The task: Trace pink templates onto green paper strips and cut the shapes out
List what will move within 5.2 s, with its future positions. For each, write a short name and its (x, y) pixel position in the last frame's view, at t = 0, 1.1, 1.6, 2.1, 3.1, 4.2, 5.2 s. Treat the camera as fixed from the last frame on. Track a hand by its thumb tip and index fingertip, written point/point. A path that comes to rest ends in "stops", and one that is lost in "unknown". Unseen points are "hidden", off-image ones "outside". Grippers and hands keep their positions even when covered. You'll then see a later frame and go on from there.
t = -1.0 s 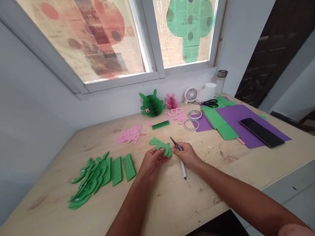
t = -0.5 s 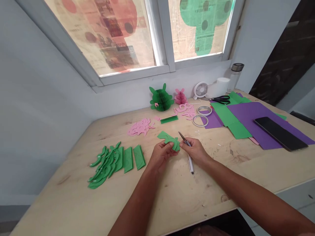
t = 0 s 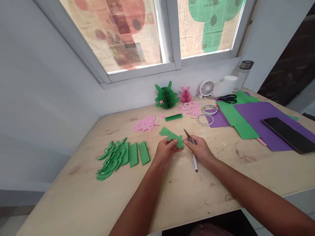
small scissors: (190, 138) (183, 142) stops
right hand: (184, 141)/(185, 144) (182, 140)/(182, 151) stops

